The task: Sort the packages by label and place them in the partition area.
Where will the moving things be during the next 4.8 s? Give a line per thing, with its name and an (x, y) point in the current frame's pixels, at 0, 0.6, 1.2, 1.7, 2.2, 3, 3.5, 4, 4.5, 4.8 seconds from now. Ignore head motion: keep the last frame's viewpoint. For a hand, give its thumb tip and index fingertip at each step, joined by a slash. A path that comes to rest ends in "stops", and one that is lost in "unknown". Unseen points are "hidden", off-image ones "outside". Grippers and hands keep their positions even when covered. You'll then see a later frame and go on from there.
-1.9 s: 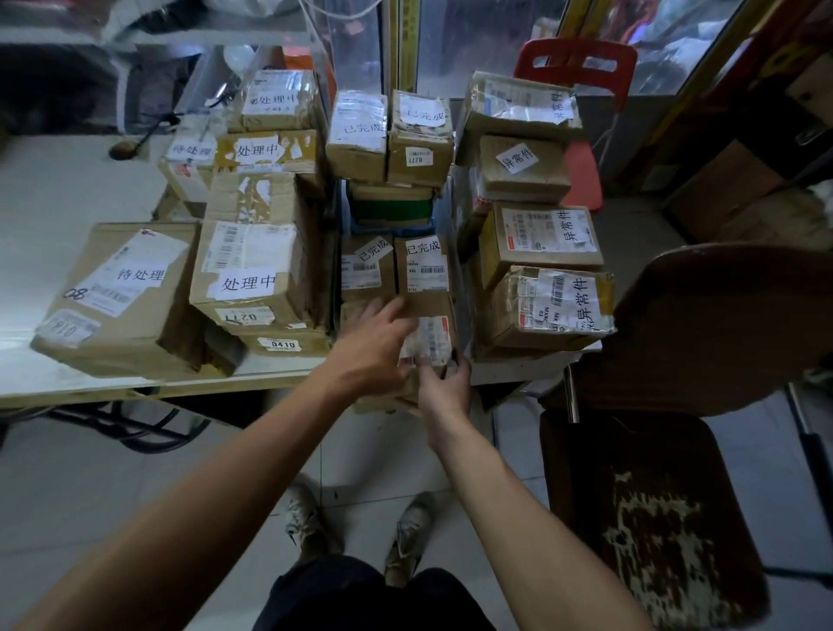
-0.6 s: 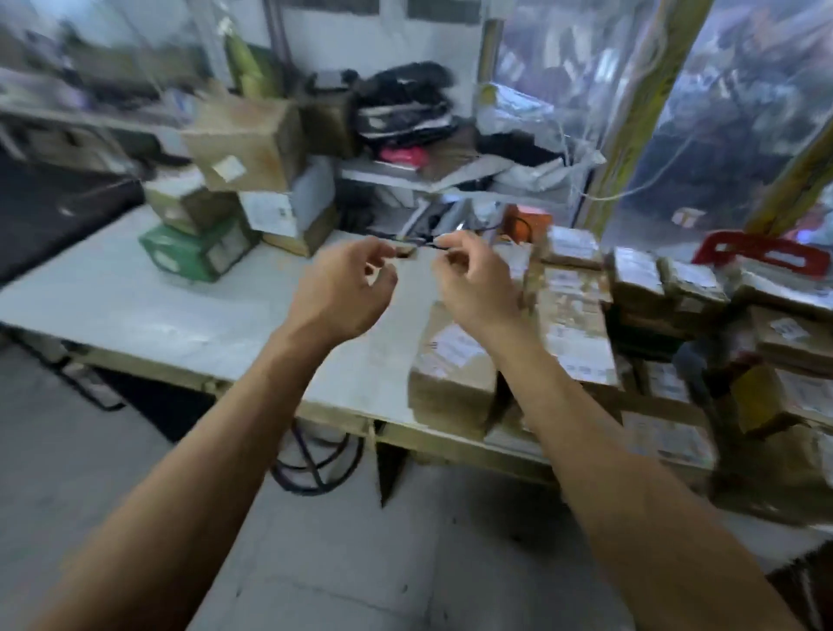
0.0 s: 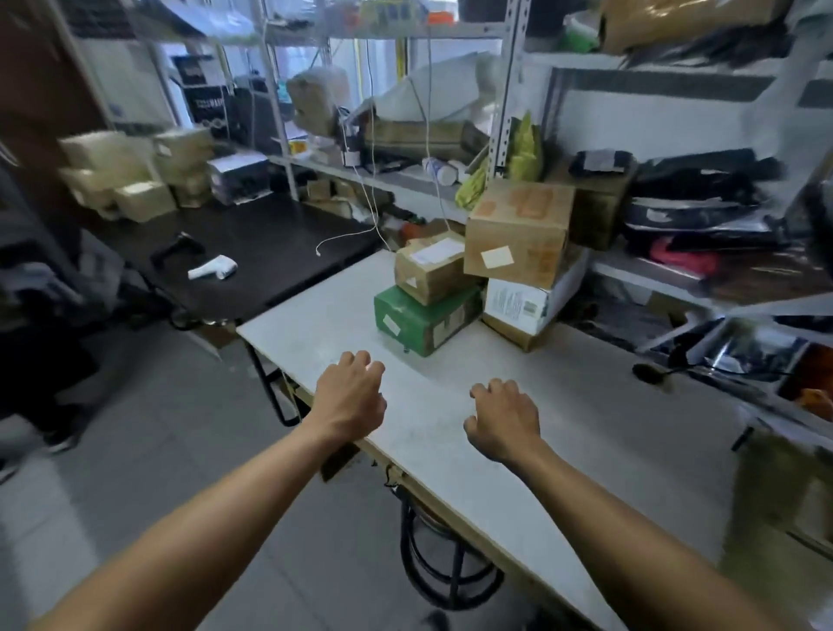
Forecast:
medium taped brown box (处理中): (435, 267) (435, 267) (425, 264) (404, 290) (464, 420) outside outside outside outside outside
left hand: (378, 391)/(374, 373) (354, 285)/(366, 280) (402, 225)/(416, 252) (391, 250)/(392, 279) (452, 365)/(456, 382) outside outside outside outside outside
right hand: (471, 412)/(475, 391) (432, 316)/(433, 302) (449, 255)/(446, 258) (428, 274)/(429, 286) (493, 417)/(494, 419) outside outside outside outside outside

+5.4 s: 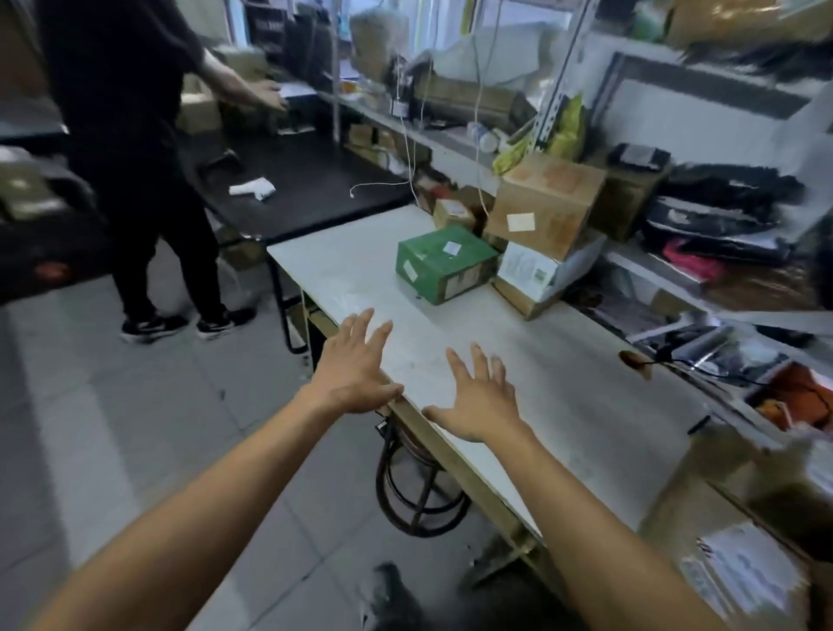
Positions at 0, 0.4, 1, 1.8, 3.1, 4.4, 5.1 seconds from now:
small brown box with 0461 sticker (处理中): (454, 215) (454, 215) (454, 215) (451, 208) (412, 267) outside outside
left hand: (404, 383)/(387, 315) (350, 272)/(371, 254) (383, 196)/(394, 201) (431, 208)/(435, 195) (422, 237)/(414, 261) outside outside
right hand: (422, 404)/(451, 345) (418, 296)/(431, 288) (441, 220)/(442, 216) (431, 210)/(445, 217) (427, 239)/(436, 244) outside outside

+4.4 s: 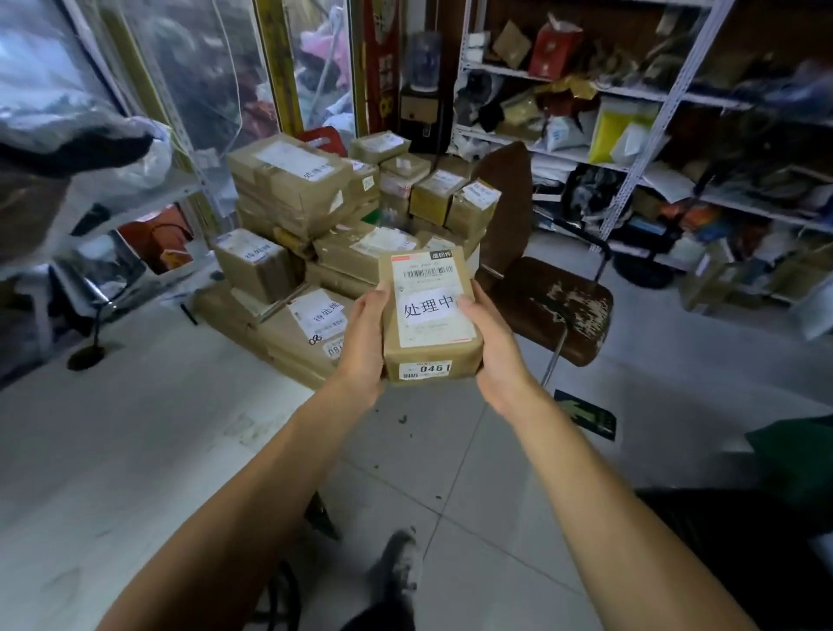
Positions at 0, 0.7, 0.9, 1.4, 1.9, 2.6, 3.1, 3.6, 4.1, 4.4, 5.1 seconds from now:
small brown box with 0461 sticker (处理中): (428, 314) (368, 218) (363, 229) (366, 224) (371, 219) stops
left hand: (391, 284)/(401, 293) (336, 198)/(352, 197) (337, 210)/(354, 209) (351, 202)/(368, 204) (353, 208)/(360, 215) (196, 477)/(180, 478) outside outside outside outside outside
right hand: (454, 300)/(454, 276) (389, 188)/(373, 191) (380, 196)/(363, 199) (382, 192)/(364, 193) (393, 171)/(378, 167) (239, 379)/(206, 375) outside/(51, 629) outside outside outside outside

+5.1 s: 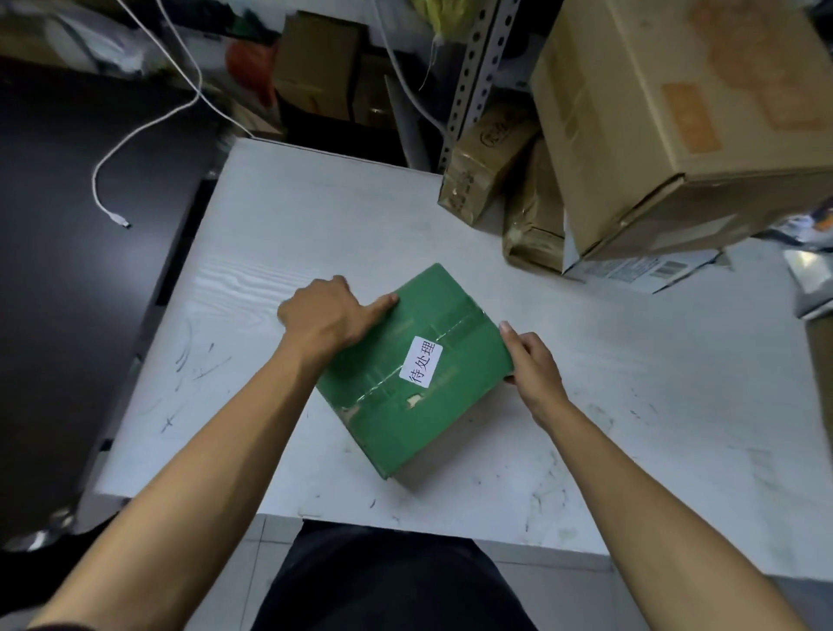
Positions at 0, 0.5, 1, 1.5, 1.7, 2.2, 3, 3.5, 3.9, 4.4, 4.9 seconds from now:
green cardboard box (待处理): (414, 368) (411, 366) (480, 386) (800, 527) outside outside outside outside stops
left hand: (394, 290)/(340, 295) (379, 294)/(351, 293) (471, 336)/(465, 343) outside outside outside outside outside outside/(785, 614) (673, 410)/(640, 367) (670, 137)/(631, 164)
right hand: (505, 320)/(502, 355) (482, 363)/(479, 357) (611, 415)/(569, 400) outside outside outside outside outside outside outside/(812, 391) outside/(805, 123)

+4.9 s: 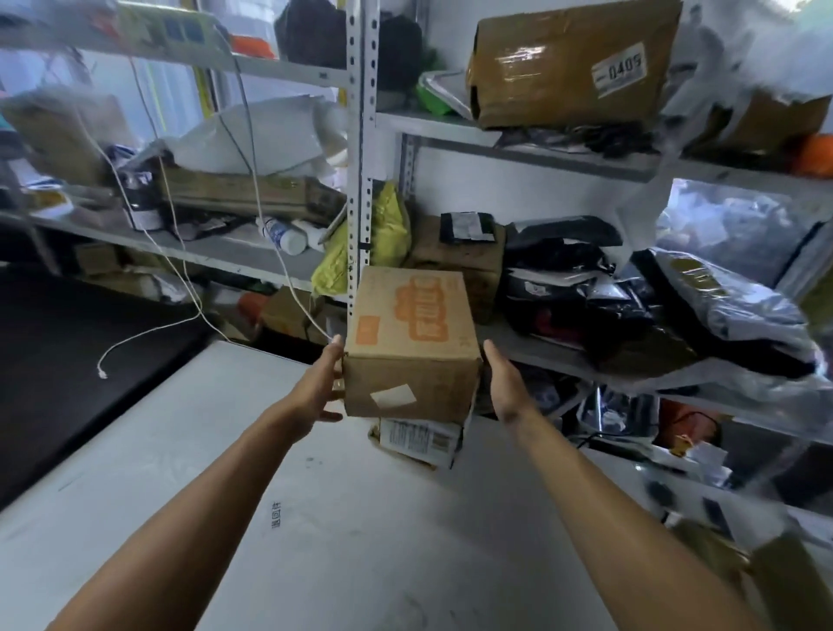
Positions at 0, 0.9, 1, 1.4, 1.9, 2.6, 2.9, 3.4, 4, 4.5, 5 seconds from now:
large brown box with orange print (异常件): (411, 342) (419, 324) (393, 349) (252, 563) outside hidden hidden hidden outside outside outside
left hand: (340, 335)/(355, 353) (273, 328)/(319, 330) (231, 312)/(257, 355) (110, 422)/(169, 441) outside/(297, 579) unknown
right hand: (485, 341)/(477, 344) (537, 315)/(491, 314) (520, 325)/(471, 350) (379, 535)/(372, 511) outside unknown

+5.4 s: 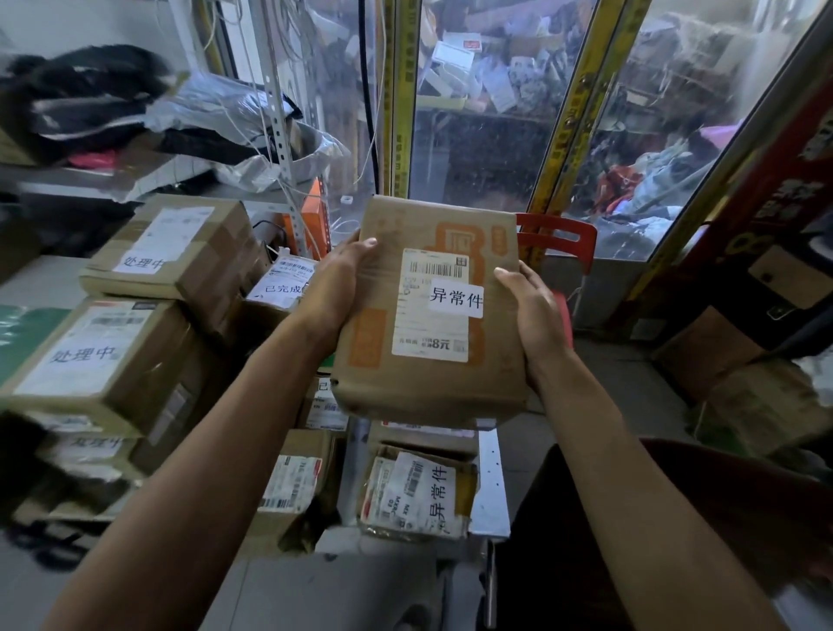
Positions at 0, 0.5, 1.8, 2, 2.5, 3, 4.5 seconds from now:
large brown box with orange print (异常件): (433, 310) (427, 434) (283, 584) (283, 584) hidden hidden hidden
left hand: (371, 243)/(383, 232) (381, 337)/(386, 324) (21, 444)/(59, 423) outside outside outside outside
right hand: (499, 274)/(492, 261) (500, 368)/(490, 357) (114, 408)/(126, 387) outside outside outside outside

